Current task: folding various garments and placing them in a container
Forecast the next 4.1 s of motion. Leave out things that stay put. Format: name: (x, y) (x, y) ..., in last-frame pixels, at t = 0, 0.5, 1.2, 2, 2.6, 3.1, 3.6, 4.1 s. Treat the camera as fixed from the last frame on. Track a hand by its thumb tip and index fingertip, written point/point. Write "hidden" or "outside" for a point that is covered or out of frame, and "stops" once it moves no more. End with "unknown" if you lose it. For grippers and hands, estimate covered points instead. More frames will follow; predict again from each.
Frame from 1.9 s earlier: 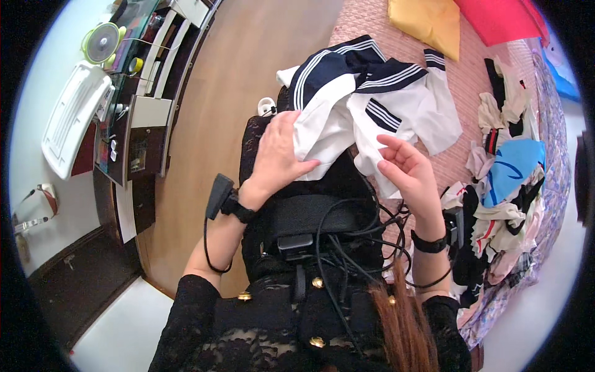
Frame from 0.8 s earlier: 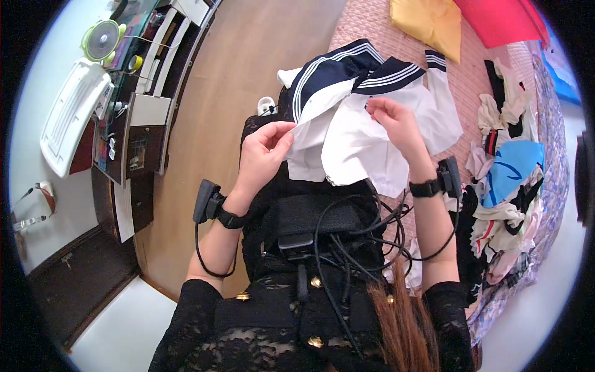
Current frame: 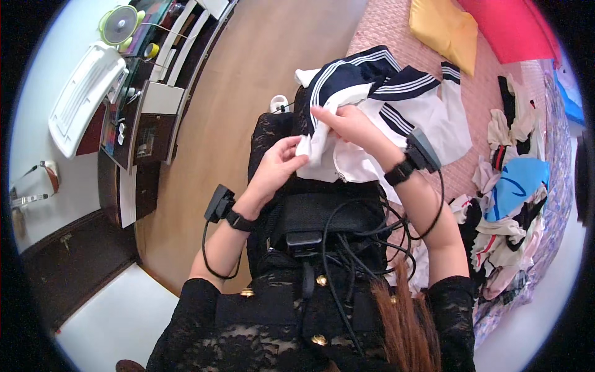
white sailor shirt with navy collar: (372, 113) (365, 101) (367, 108) (364, 106) (373, 102) (373, 101) (371, 102) (367, 103)
left hand: (303, 152)/(300, 138) (317, 115)/(313, 91) (311, 140)/(312, 140) (328, 149)/(326, 150) (344, 125)/(346, 120) (353, 123)/(352, 116) (355, 123)/(355, 121) (339, 120)/(344, 117)
right hand: (320, 114)/(331, 126) (393, 59)/(382, 55) (371, 143)/(370, 147) (341, 163)/(340, 175) (374, 141)/(369, 140) (366, 137)/(359, 137) (362, 135)/(355, 137) (365, 141)/(358, 141)

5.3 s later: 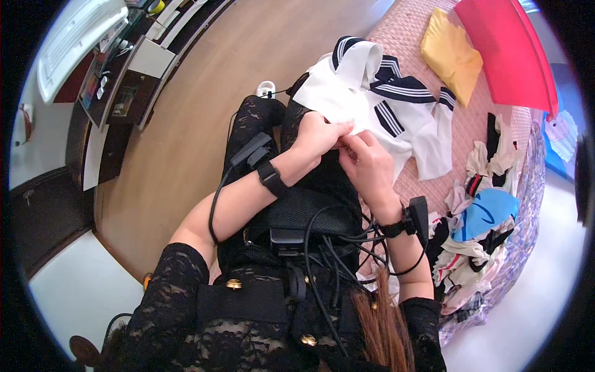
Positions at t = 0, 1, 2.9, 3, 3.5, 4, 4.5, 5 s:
white sailor shirt with navy collar: (370, 104) (374, 105) (377, 106) (377, 107) (377, 107) (377, 106) (380, 103) (378, 128)
left hand: (352, 124)/(348, 125) (358, 114)/(354, 114) (354, 119)/(357, 118) (354, 119)/(357, 118) (357, 125)/(358, 114) (352, 127)/(350, 123) (350, 131)/(347, 138) (322, 182)/(315, 179)
right hand: (346, 151)/(344, 140) (360, 146)/(355, 146) (366, 135)/(359, 131) (366, 135)/(359, 131) (366, 134)/(359, 133) (359, 149)/(355, 145) (356, 136)/(357, 133) (436, 91)/(435, 96)

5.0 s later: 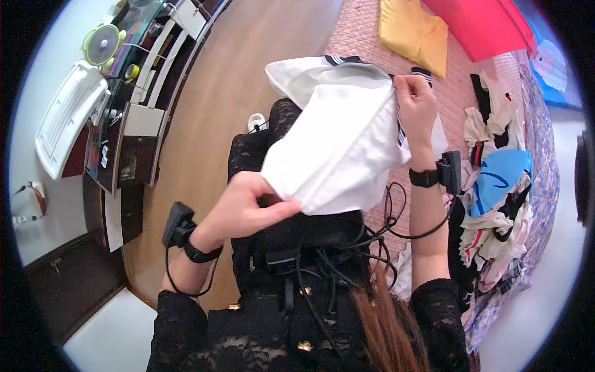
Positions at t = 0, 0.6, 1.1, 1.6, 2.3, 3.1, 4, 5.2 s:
white sailor shirt with navy collar: (342, 138) (334, 137) (336, 138) (378, 66) (443, 78) (454, 80) (462, 76) (502, 5)
left hand: (297, 206)/(294, 204) (267, 77)/(275, 70) (306, 86)/(311, 80) outside (345, 37)/outside outside outside unknown
right hand: (396, 78)/(397, 82) (411, 120)/(416, 114) (387, 124)/(399, 121) (465, 93)/(468, 83) (523, 97)/(539, 84) unknown

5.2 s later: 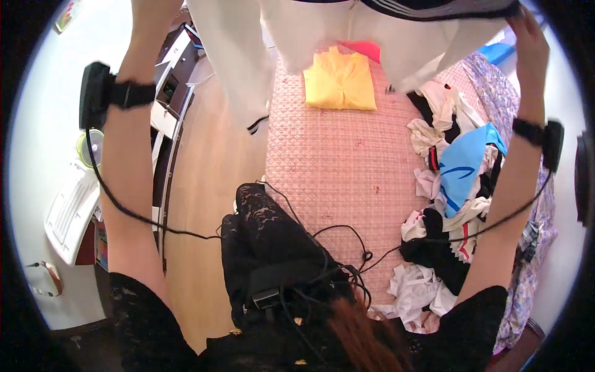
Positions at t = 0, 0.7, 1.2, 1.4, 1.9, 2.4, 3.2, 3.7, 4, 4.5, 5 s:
white sailor shirt with navy collar: (344, 26) (341, 159) (333, 160) (333, 161) (338, 163) (338, 164) (331, 166) (334, 169) (331, 167) (326, 164) (318, 156)
left hand: outside (272, 189)/(274, 183) (319, 196)/(311, 168) (318, 221)/(338, 201) (329, 197)/(334, 177) (316, 226)/(328, 227) (296, 203)/(310, 192) (292, 169)/(295, 167) (277, 159)/(275, 154) (253, 159)/(255, 173) (242, 145)/(249, 142)
right hand: (512, 15)/(509, 7) (406, 199)/(408, 192) (409, 151)/(414, 152) (439, 148)/(433, 145) (464, 170)/(456, 164) (458, 165)/(455, 156) (338, 217)/(333, 210) (334, 249)/(328, 243) (323, 239)/(313, 221) (303, 240)/(292, 234) (304, 240)/(293, 233)

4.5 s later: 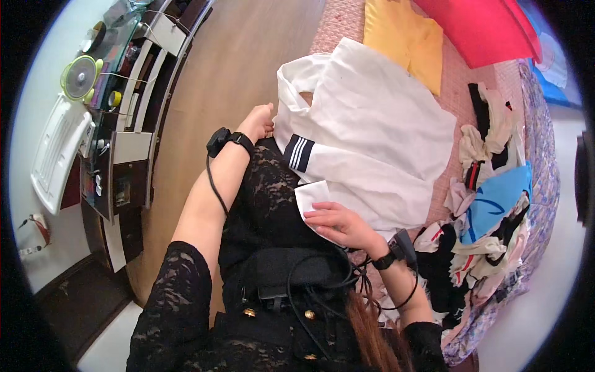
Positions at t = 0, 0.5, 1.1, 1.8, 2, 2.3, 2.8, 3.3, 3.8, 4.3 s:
white sailor shirt with navy collar: (367, 141) (364, 131) (378, 150) (379, 156) (376, 155) (380, 159) (378, 155) (385, 163) (380, 164) (372, 159)
left hand: (273, 102)/(270, 117) (262, 83)/(272, 80) (256, 66)/(254, 53) (325, 198)/(349, 181) (316, 201)/(328, 177) (311, 202)/(320, 179) (352, 186)/(346, 182) (269, 141)/(273, 140) (175, 153)/(157, 132) (289, 190)/(311, 176)
right hand: (319, 232)/(308, 222) (320, 231)/(309, 221) (317, 232)/(309, 220) (397, 206)/(405, 191) (392, 217)/(396, 204) (398, 201)/(401, 199) (380, 190)/(382, 191) (357, 202)/(360, 199) (357, 203)/(362, 187) (376, 242)/(385, 224)

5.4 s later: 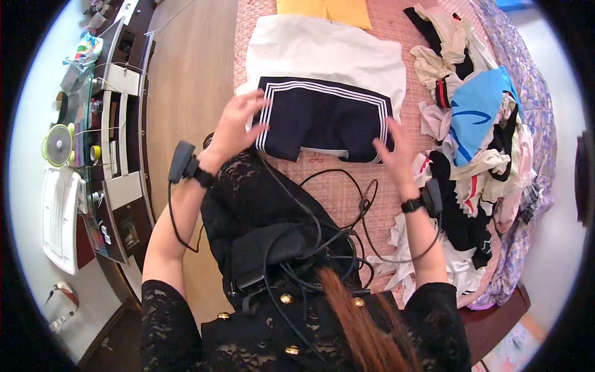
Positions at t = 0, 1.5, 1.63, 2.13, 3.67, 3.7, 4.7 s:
white sailor shirt with navy collar: (325, 88) (320, 102) (319, 105) (322, 78) (322, 48) (321, 41) (320, 72)
left hand: (260, 124)/(265, 97) (231, 148)/(253, 139) (226, 139)/(242, 129) (247, 62)/(227, 52) (257, 36)/(258, 31) (255, 28)/(256, 24) (267, 60)/(261, 64)
right hand: (379, 144)/(390, 120) (387, 167)/(376, 152) (391, 159)/(385, 146) (406, 96)/(415, 87) (398, 59)/(399, 51) (399, 52)/(399, 44) (381, 72)/(382, 67)

